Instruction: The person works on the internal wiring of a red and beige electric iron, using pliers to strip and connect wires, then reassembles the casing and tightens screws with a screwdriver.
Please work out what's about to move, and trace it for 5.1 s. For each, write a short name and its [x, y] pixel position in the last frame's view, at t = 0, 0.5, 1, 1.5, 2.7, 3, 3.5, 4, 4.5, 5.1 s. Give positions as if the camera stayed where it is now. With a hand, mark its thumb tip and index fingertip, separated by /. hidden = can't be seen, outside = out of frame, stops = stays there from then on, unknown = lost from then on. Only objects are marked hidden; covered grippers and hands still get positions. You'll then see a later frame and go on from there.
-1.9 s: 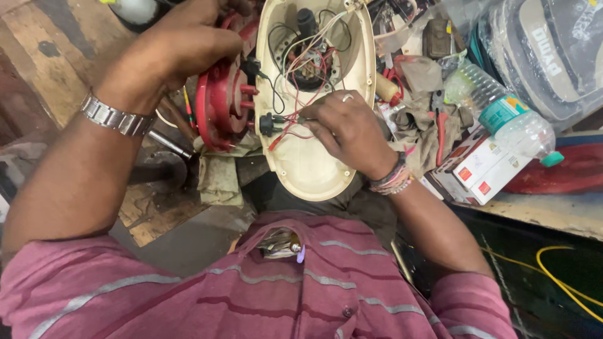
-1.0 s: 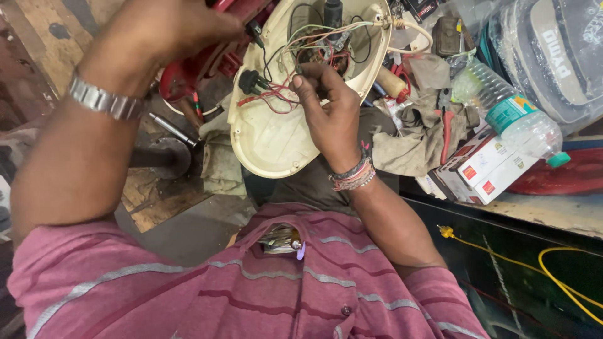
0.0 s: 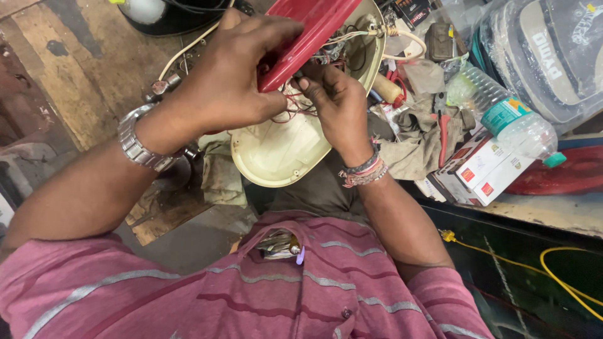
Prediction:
left hand: [279, 96]/[295, 25] [278, 96]/[293, 26] [274, 91]/[290, 30] [279, 96]/[293, 31] [278, 97]/[295, 32] [272, 85]/[288, 26] [275, 91]/[291, 27] [275, 90]/[292, 27] [276, 91]/[291, 28] [278, 101]/[294, 39]
right hand: [303, 83]/[301, 74] [301, 83]/[301, 78] [297, 82]/[307, 82] [296, 82]/[303, 77] [294, 84]/[295, 61] [295, 84]/[300, 75] [306, 85]/[306, 73] [296, 84]/[298, 72] [295, 84]/[301, 75] [294, 82]/[292, 59]

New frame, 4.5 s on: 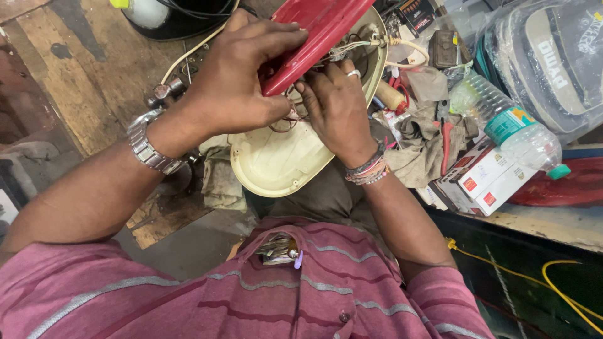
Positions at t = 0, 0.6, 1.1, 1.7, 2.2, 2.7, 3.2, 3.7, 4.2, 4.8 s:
red plastic base cover: [316, 40] [320, 37] [315, 39] [312, 33] [325, 37] [320, 32] [318, 40] [323, 42] [321, 44] [312, 74]
beige appliance body with wiring: [301, 113] [301, 114] [298, 115] [302, 110] [300, 116] [307, 109] [307, 109] [307, 109] [306, 111] [326, 156]
left hand: [281, 95]/[298, 33] [283, 104]/[301, 44] [280, 102]/[299, 39] [282, 87]/[298, 27] [292, 101]/[307, 40] [291, 91]/[306, 26] [291, 91]/[307, 30] [296, 98]/[311, 34] [294, 97]/[311, 36] [309, 141]/[335, 101]
right hand: [301, 87]/[306, 79] [299, 86]/[298, 64] [296, 86]/[294, 67] [306, 84]/[314, 79] [305, 85]/[305, 57] [346, 60]/[343, 61] [323, 49]/[331, 28] [341, 50]/[339, 37] [328, 57]/[329, 36] [385, 64]/[424, 4]

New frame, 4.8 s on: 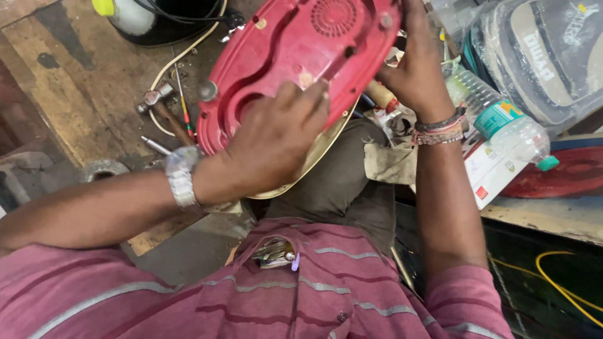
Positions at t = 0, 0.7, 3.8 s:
red plastic base cover: [297, 71] [295, 90] [264, 35]
beige appliance body with wiring: [316, 151] [271, 200] [287, 81]
left hand: [298, 137]/[320, 95] [332, 168]/[331, 108] unknown
right hand: [369, 57]/outside [377, 97]/[340, 16] [365, 63]/[358, 13]

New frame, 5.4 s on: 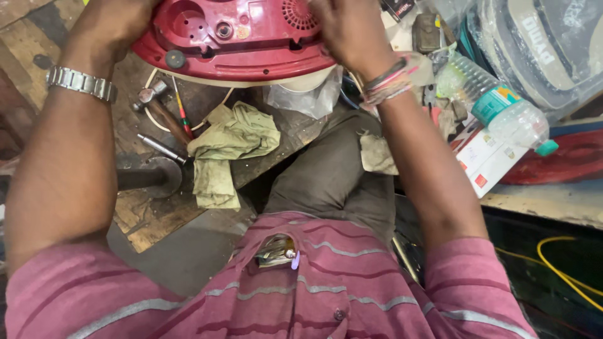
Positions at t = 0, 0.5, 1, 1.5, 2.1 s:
red plastic base cover: [240, 36] [244, 48] [249, 60] [250, 79] [273, 80]
beige appliance body with wiring: [273, 82] [284, 87] [296, 93] hidden hidden

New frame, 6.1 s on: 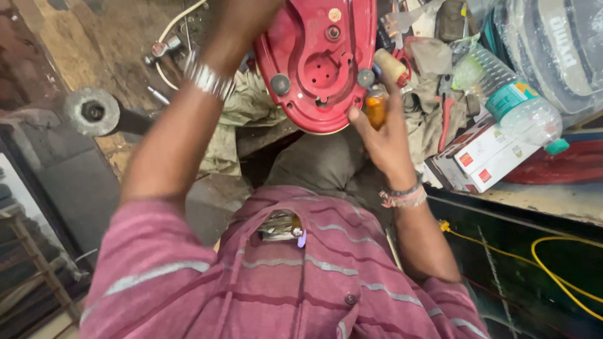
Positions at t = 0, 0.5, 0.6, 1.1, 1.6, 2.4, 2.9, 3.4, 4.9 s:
red plastic base cover: [318, 52] [320, 59] [320, 57] [321, 58] [317, 58] [311, 56] [307, 58] [310, 48] [308, 43]
beige appliance body with wiring: [322, 133] [322, 128] [323, 128] [294, 120] hidden hidden hidden hidden hidden
orange-handled screwdriver: [376, 108] [383, 69] [382, 69] [384, 70] [381, 69] [385, 39] [377, 45] [377, 30] [388, 20]
right hand: [350, 105]/[387, 65] [355, 108]/[380, 17] [355, 117]/[381, 14] [357, 112]/[367, 23] [356, 114]/[364, 25] [357, 14]/[364, 29] [356, 14]/[362, 30] [350, 15]/[356, 16] [359, 24]/[376, 19]

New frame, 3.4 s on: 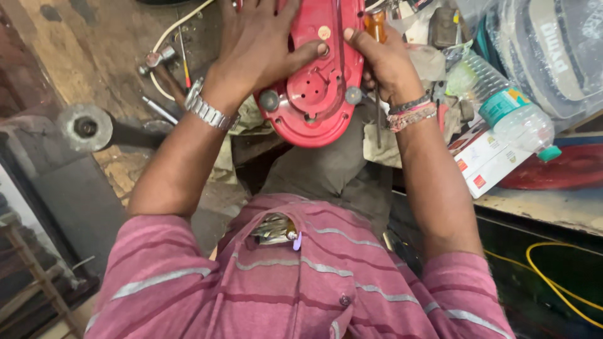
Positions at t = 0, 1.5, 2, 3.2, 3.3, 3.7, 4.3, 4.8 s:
red plastic base cover: [311, 64] [309, 59] [308, 85] [312, 92] [311, 94] [311, 92] [313, 90] [321, 89]
orange-handled screwdriver: [376, 47] [386, 38] [380, 84] [350, 172] [344, 181] [340, 178] stops
left hand: [320, 47]/outside [300, 43]/outside [289, 87]/[271, 44] [294, 25]/[287, 1] [296, 25]/[287, 5] [298, 26]/[292, 3] [305, 27]/outside [307, 55]/outside
right hand: [350, 33]/[356, 34] [359, 42]/[375, 37] [356, 99]/[360, 89] [324, 185]/[368, 136] [324, 188]/[362, 141] [325, 188]/[351, 142] [323, 187]/[353, 142] [324, 187]/[356, 141]

